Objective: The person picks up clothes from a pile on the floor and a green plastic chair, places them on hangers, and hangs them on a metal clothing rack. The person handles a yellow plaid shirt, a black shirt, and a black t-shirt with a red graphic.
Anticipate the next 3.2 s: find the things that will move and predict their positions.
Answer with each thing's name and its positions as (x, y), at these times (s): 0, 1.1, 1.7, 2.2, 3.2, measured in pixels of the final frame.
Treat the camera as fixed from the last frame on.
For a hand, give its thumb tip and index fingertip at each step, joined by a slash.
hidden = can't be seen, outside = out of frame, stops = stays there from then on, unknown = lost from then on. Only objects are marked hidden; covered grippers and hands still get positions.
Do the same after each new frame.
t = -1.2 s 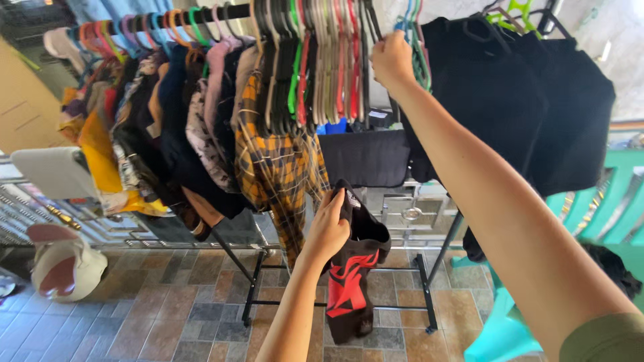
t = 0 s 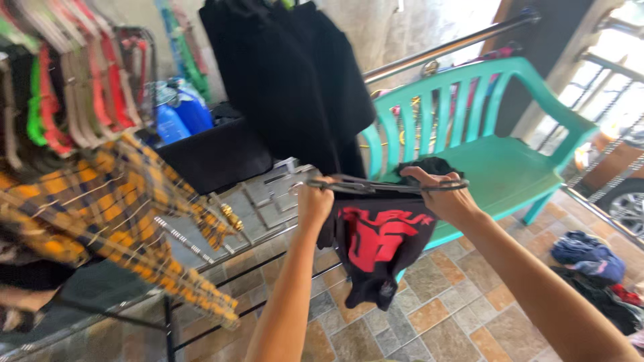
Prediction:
black t-shirt with red graphic: (374, 239) (480, 257) (490, 266) (489, 240) (436, 230)
dark gray plastic hanger: (382, 186) (504, 221) (487, 215) (502, 183) (449, 171)
left hand: (329, 184)/(337, 176) (422, 184)/(431, 185) (450, 205)/(468, 189) (463, 176)/(460, 169) (412, 165)/(412, 160)
right hand: (425, 189)/(408, 177) (531, 237)/(523, 223) (506, 229)/(503, 222) (546, 194)/(522, 215) (501, 200)/(492, 194)

